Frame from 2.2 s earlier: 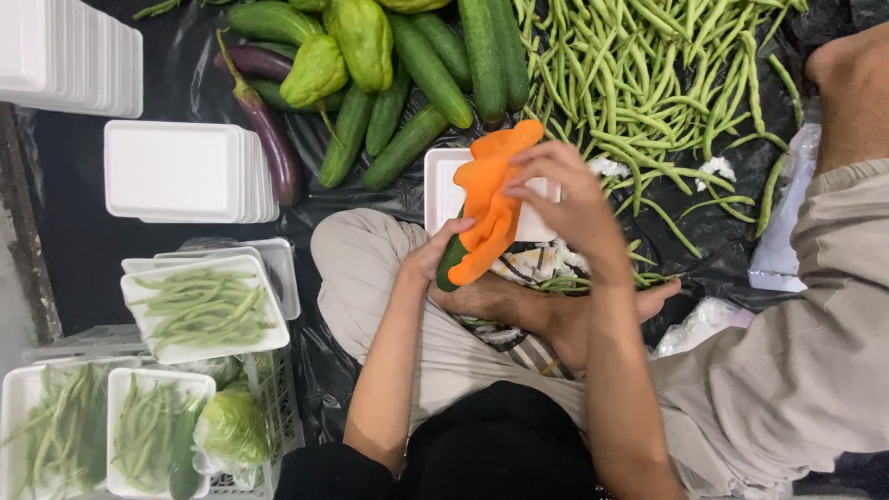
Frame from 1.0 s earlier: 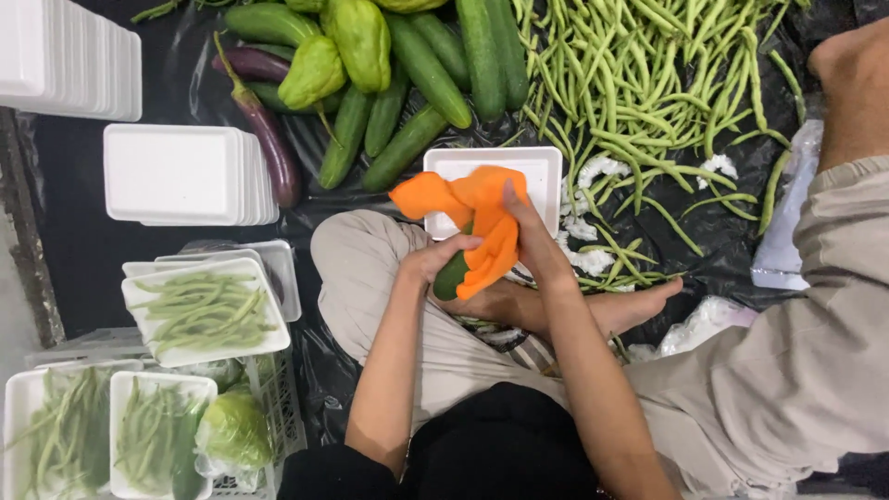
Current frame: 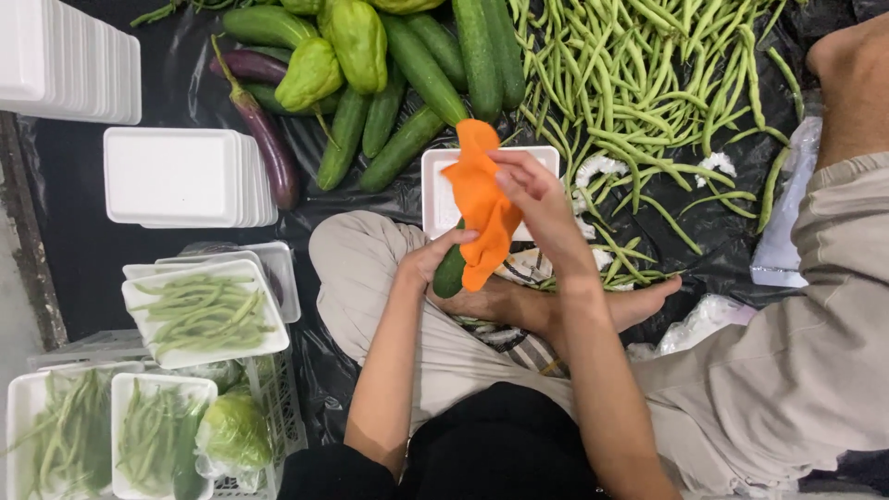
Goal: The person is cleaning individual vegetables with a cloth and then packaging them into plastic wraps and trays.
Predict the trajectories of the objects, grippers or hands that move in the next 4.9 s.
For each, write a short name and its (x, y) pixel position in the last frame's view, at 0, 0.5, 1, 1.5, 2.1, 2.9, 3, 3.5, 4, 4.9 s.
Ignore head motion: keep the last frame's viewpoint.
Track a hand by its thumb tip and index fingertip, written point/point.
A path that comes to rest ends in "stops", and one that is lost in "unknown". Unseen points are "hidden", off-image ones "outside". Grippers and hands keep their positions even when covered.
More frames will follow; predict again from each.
orange cloth: (482, 203) (493, 218) (509, 224) (550, 171) (462, 194) (484, 207) (481, 211) (535, 147) (490, 173) (520, 223)
green cucumber: (457, 256) (463, 255) (470, 257) (477, 236) (471, 250) (471, 255) (469, 258) (474, 235) (469, 247) (471, 245)
left hand: (469, 230)/(480, 233) (483, 230)/(486, 247) (495, 238)/(499, 259) (483, 229)/(497, 241) (486, 231)/(494, 246) (491, 233)/(489, 260) (493, 237)/(490, 265) (485, 233)/(496, 243) (483, 237)/(494, 238) (490, 241)/(493, 253)
right hand: (499, 175)/(492, 154) (507, 164)/(515, 214) (522, 164)/(542, 217) (600, 140)/(578, 135) (477, 197)/(479, 207) (506, 167)/(519, 205) (510, 167)/(527, 213) (587, 130)/(589, 157) (475, 197)/(490, 171) (506, 167)/(531, 206)

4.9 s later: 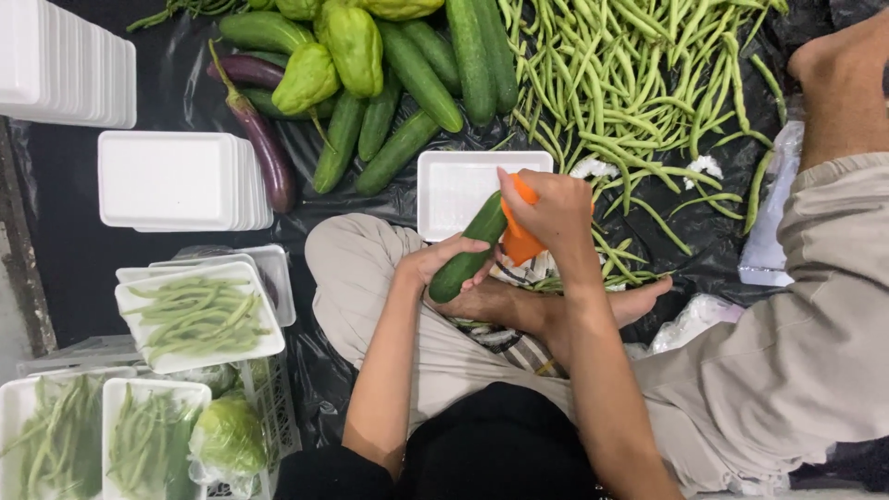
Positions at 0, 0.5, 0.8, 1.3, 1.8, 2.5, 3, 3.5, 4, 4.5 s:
orange cloth: (521, 225) (517, 233) (516, 233) (521, 227) (481, 173) (494, 226) (519, 247) (516, 221) (531, 245) (511, 226)
green cucumber: (471, 246) (471, 251) (469, 251) (478, 245) (475, 252) (482, 274) (493, 302) (493, 262) (504, 306) (495, 276)
left hand: (490, 242)/(493, 254) (491, 241)/(486, 270) (492, 235)/(479, 277) (497, 245)/(495, 255) (495, 243)/(494, 249) (488, 265)/(506, 275) (485, 269)/(523, 293) (524, 267)/(491, 245) (514, 322)/(533, 306) (512, 294)/(486, 263)
right hand: (508, 169)/(532, 208) (501, 175)/(528, 216) (507, 174)/(526, 221) (517, 170)/(537, 209) (485, 194)/(486, 185) (503, 204)/(486, 204) (506, 228)/(513, 223) (503, 172)/(516, 197) (517, 200)/(531, 211) (508, 173)/(514, 202)

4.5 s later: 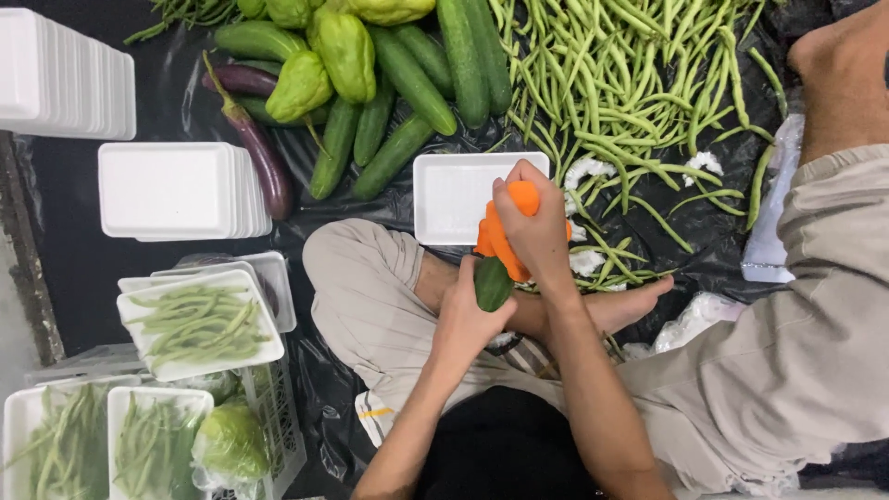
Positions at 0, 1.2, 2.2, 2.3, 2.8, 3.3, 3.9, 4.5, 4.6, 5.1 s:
orange cloth: (506, 228) (524, 225) (524, 198) (502, 226) (531, 240) (519, 218) (513, 201) (512, 233) (514, 229) (543, 211)
green cucumber: (493, 278) (492, 273) (491, 274) (481, 280) (505, 293) (496, 285) (482, 260) (490, 278) (490, 276) (496, 274)
left hand: (510, 296)/(484, 265) (507, 314)/(489, 280) (506, 313)/(484, 274) (496, 304)/(476, 264) (531, 330)/(511, 274) (519, 314)/(502, 295) (517, 287)/(487, 265) (503, 308)/(480, 268) (499, 306)/(478, 269) (512, 315)/(494, 275)
right hand: (501, 175)/(508, 204) (520, 175)/(517, 216) (571, 165)/(524, 166) (470, 240)/(463, 221) (573, 192)/(527, 237) (558, 177)/(530, 231) (590, 150)/(536, 191) (518, 189)/(514, 240) (521, 182)/(514, 233) (585, 161)/(568, 197)

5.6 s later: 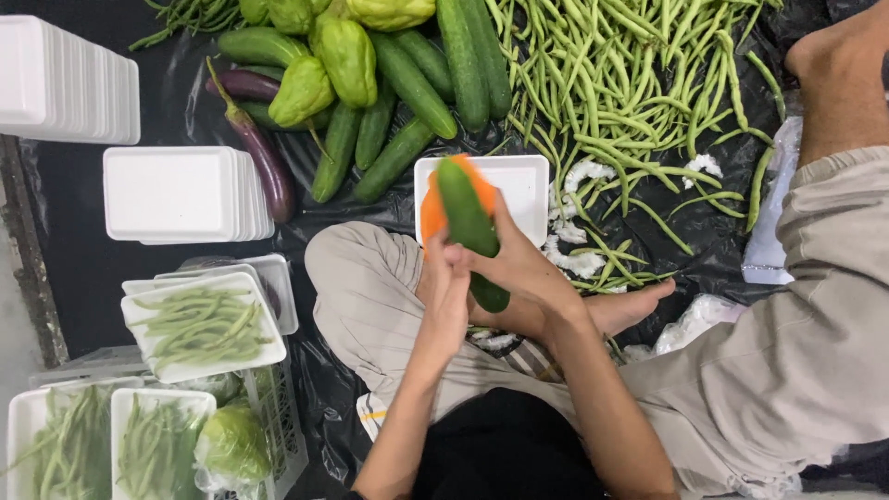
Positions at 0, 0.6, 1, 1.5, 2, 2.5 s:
orange cloth: (447, 199) (473, 237) (425, 181) (425, 205) (421, 216) (409, 212)
green cucumber: (471, 233) (526, 230) (512, 233) (487, 232) (471, 246) (474, 253)
left hand: (452, 252)/(459, 227) (457, 218)/(459, 203) (422, 200)/(399, 175) (400, 211)/(404, 216) (402, 207)/(417, 204) (410, 192)/(436, 186)
right hand: (443, 247)/(465, 175) (503, 203)/(521, 187) (514, 220)/(508, 205) (489, 239)/(479, 217) (458, 275)/(476, 249) (471, 280)/(470, 264)

